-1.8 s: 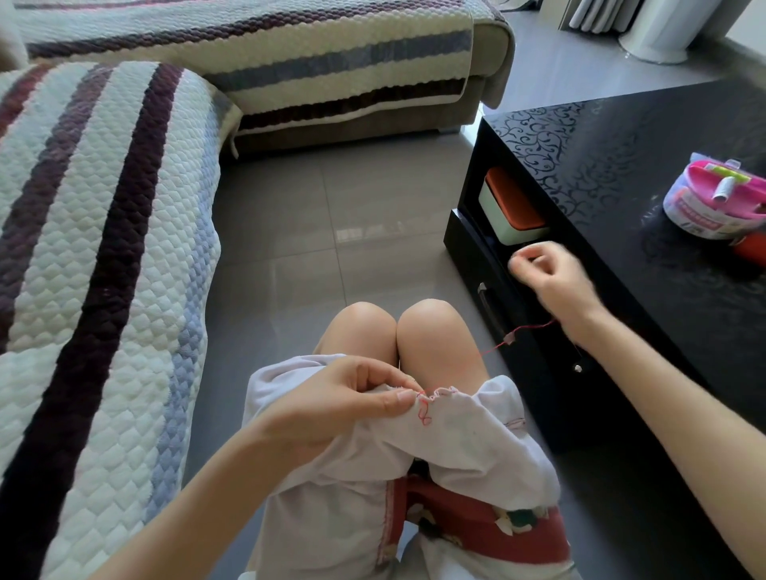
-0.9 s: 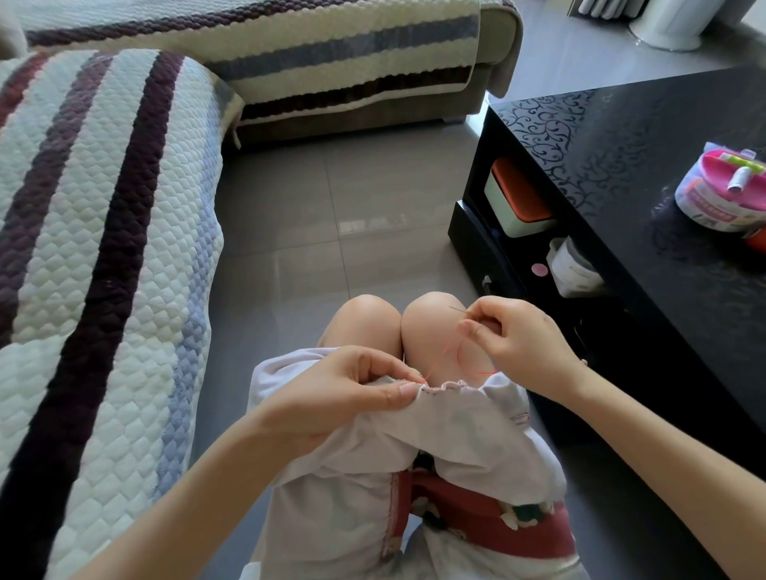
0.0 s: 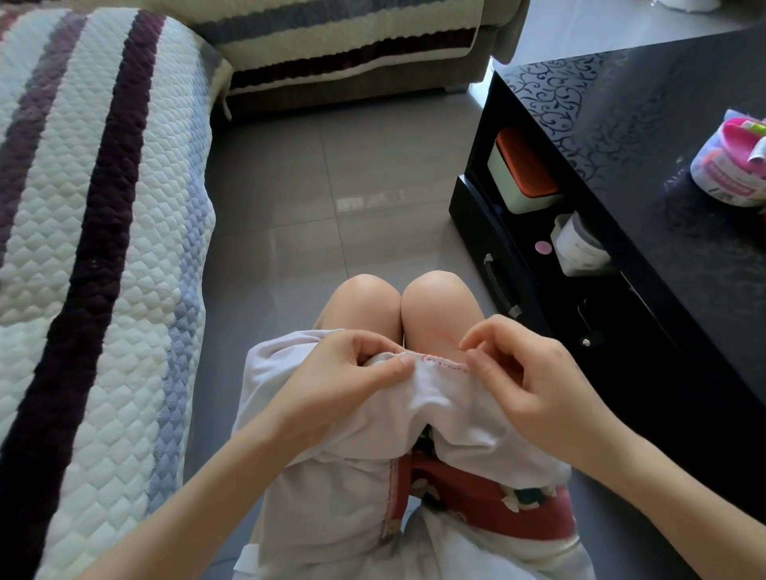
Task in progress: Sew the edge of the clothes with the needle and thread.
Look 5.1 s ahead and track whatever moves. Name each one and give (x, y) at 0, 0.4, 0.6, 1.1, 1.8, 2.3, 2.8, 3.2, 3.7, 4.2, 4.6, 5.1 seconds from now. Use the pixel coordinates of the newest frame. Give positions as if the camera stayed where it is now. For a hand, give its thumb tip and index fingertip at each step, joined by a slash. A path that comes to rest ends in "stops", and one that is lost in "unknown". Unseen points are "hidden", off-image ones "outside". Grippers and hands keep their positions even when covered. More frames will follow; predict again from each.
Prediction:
sewing needle with red thread: (464, 350) (441, 365) (438, 367) (437, 367) (441, 368) (433, 364) (431, 364) (422, 362) (499, 254) (514, 214) (431, 359) (465, 285)
left hand: (416, 354)/(423, 364) (414, 356)/(423, 365) (415, 357)/(422, 363) (416, 360)/(424, 364) (419, 362)/(430, 366) (429, 370)/(441, 377) (431, 368)/(441, 372) (441, 366)/(444, 378) (434, 376)/(442, 381) (420, 387)/(440, 395) (427, 381)/(438, 384) (415, 382)/(424, 387)
right hand: (462, 356)/(459, 358) (459, 368)/(457, 381) (456, 371)/(455, 383) (454, 376)/(456, 389) (452, 370)/(449, 387) (437, 370)/(436, 381) (439, 365)/(440, 366) (431, 353)/(425, 362) (500, 273)/(499, 281) (526, 221)/(523, 217) (418, 369)/(428, 380) (455, 297)/(457, 309)

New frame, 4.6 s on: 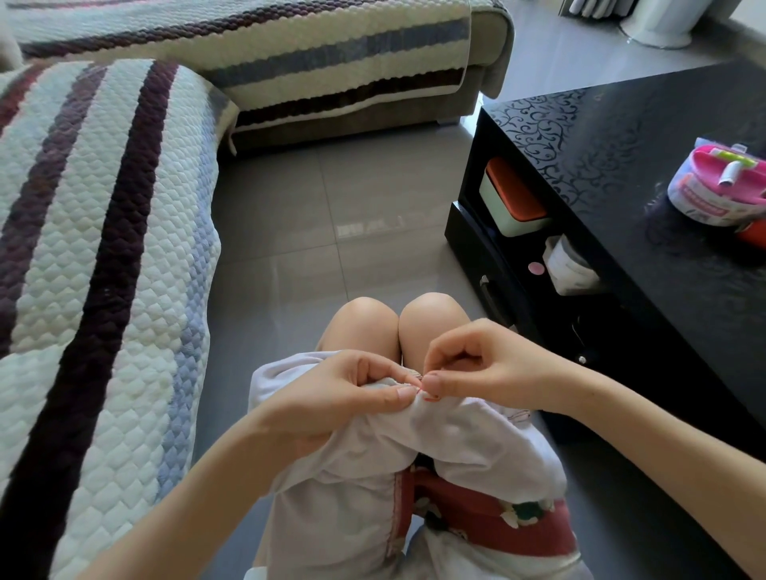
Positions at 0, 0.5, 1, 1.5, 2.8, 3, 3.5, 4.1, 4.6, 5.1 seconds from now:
sewing needle with red thread: (426, 373) (457, 304) (471, 371) (438, 383) (438, 380) (435, 380) (435, 379) (421, 379) (471, 277) (530, 233)
left hand: (423, 395)/(433, 397) (412, 396)/(420, 400) (408, 377)/(421, 388) (420, 371)/(424, 382) (424, 379)/(432, 386) (423, 382)/(438, 389) (429, 380)/(442, 394) (431, 380)/(437, 397) (428, 381)/(436, 389) (420, 400)/(432, 407)
right hand: (413, 383)/(423, 395) (448, 316)/(451, 328) (458, 392)/(479, 401) (456, 390)/(457, 401) (449, 381)/(446, 394) (448, 387)/(443, 395) (442, 385)/(447, 398) (423, 370)/(422, 377) (463, 314)/(465, 313) (535, 236)/(537, 234)

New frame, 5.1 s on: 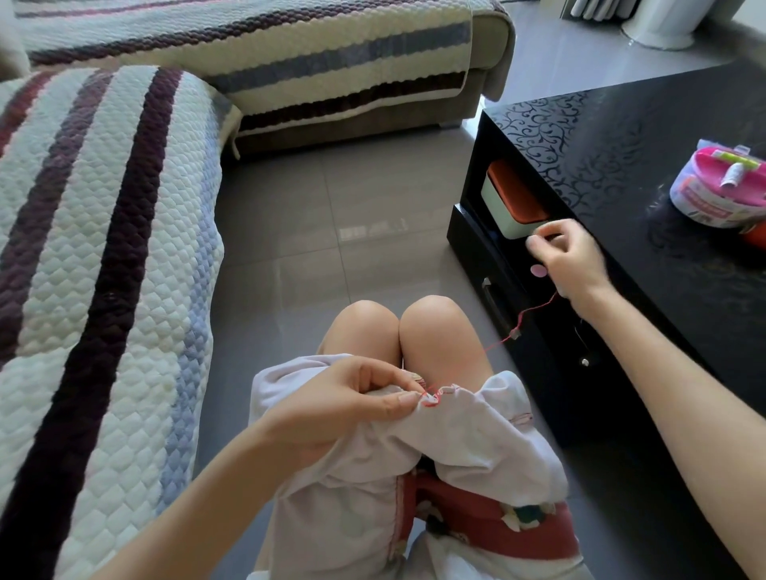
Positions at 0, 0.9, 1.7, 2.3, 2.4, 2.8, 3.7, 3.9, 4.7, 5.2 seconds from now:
sewing needle with red thread: (531, 236) (461, 316) (484, 379) (445, 390) (444, 390) (443, 393) (450, 391) (440, 390) (436, 385) (478, 273)
left hand: (421, 403)/(432, 411) (419, 393)/(425, 398) (426, 383)/(435, 392) (427, 382)/(432, 389) (427, 382)/(432, 388) (433, 389)/(435, 393) (431, 389)/(442, 398) (437, 395)/(452, 406) (455, 385)/(455, 404) (436, 391)/(440, 398)
right hand: (537, 239)/(538, 237) (450, 325)/(455, 338) (479, 394)/(484, 397) (457, 392)/(459, 409) (457, 392)/(460, 409) (455, 394)/(460, 415) (457, 392)/(453, 406) (446, 395)/(441, 406) (436, 380)/(437, 385) (476, 298)/(478, 306)

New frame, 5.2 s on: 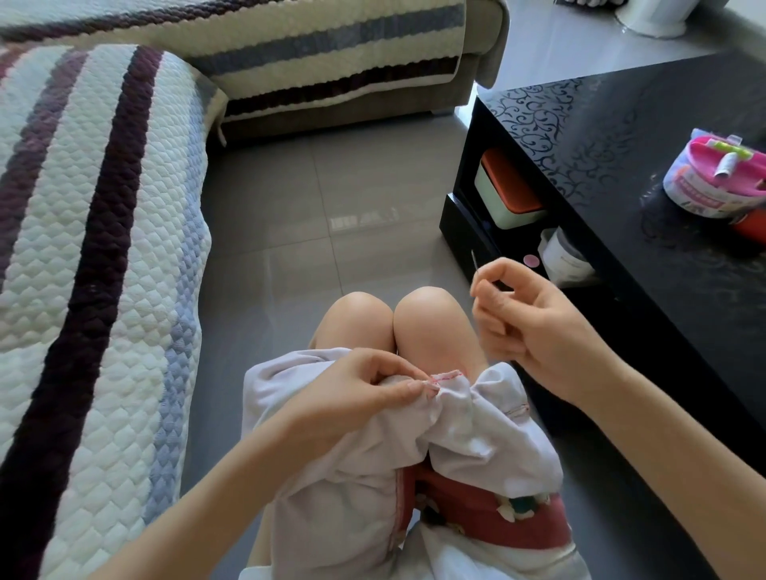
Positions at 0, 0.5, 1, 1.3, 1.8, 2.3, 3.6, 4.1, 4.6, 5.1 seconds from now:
sewing needle with red thread: (475, 264) (501, 239) (457, 316) (450, 347) (478, 366) (444, 382) (447, 383) (440, 384) (449, 389) (431, 376)
left hand: (431, 385)/(435, 391) (416, 404)/(429, 407) (424, 400)/(432, 404) (414, 396)/(424, 397) (426, 381)/(433, 387) (420, 376)/(427, 383) (427, 380)/(435, 386) (438, 385)/(440, 396) (445, 388)/(451, 396) (448, 380)/(451, 391)
right hand: (473, 290)/(476, 298) (515, 240)/(511, 245) (439, 342)/(450, 356) (432, 358)/(427, 357) (462, 392)/(486, 405) (465, 386)/(459, 401) (460, 385)/(455, 402) (449, 383)/(440, 396) (452, 387)/(457, 402) (435, 364)/(431, 372)

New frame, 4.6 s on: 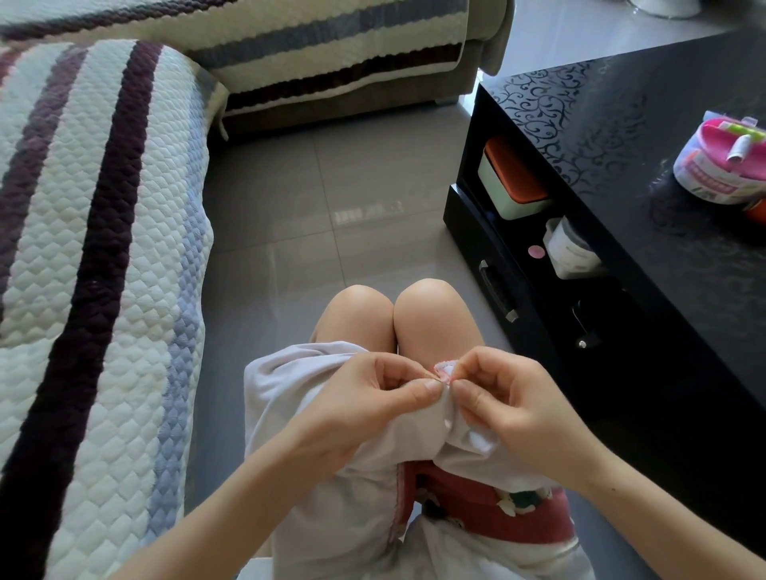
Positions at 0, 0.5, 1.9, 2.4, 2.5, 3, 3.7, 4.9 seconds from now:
sewing needle with red thread: (446, 381) (427, 368) (461, 263) (449, 294) (462, 281) (471, 364) (431, 363) (422, 370)
left hand: (442, 381)/(448, 389) (444, 372)/(448, 384) (425, 378)/(428, 391) (427, 388)/(431, 392) (418, 387)/(427, 391) (410, 386)/(420, 379) (423, 368)/(426, 377) (408, 368)/(420, 380)
right hand: (449, 380)/(454, 395) (430, 357)/(428, 365) (468, 259)/(459, 252) (439, 319)/(446, 330) (453, 297)/(456, 308) (451, 403)/(496, 402) (447, 359)/(443, 367) (430, 370)/(425, 379)

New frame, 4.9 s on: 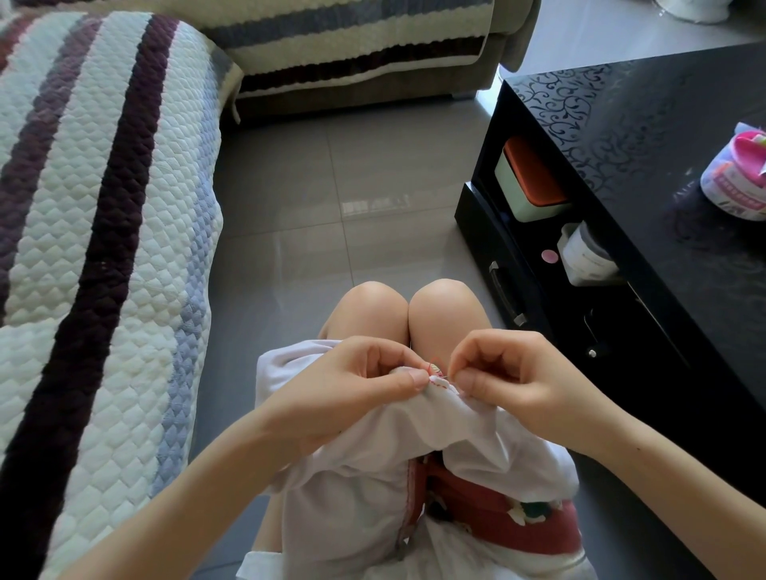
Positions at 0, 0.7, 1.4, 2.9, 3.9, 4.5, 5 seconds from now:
white garment with red trim: (416, 451) (418, 451) (419, 459) (458, 468) (450, 482) (441, 450) (436, 464)
sewing needle with red thread: (444, 378) (449, 376) (435, 376) (517, 252) (545, 160) (475, 271) (467, 311)
left hand: (429, 375)/(443, 388) (449, 372)/(455, 383) (451, 364)/(453, 382) (509, 211)/(528, 227) (451, 373)/(437, 379) (452, 373)/(444, 372) (441, 379)/(437, 383)
right hand: (453, 379)/(448, 388) (458, 381)/(456, 388) (446, 360)/(434, 369) (518, 262)/(507, 277) (551, 129)/(539, 140) (474, 256)/(454, 256) (454, 329)/(460, 345)

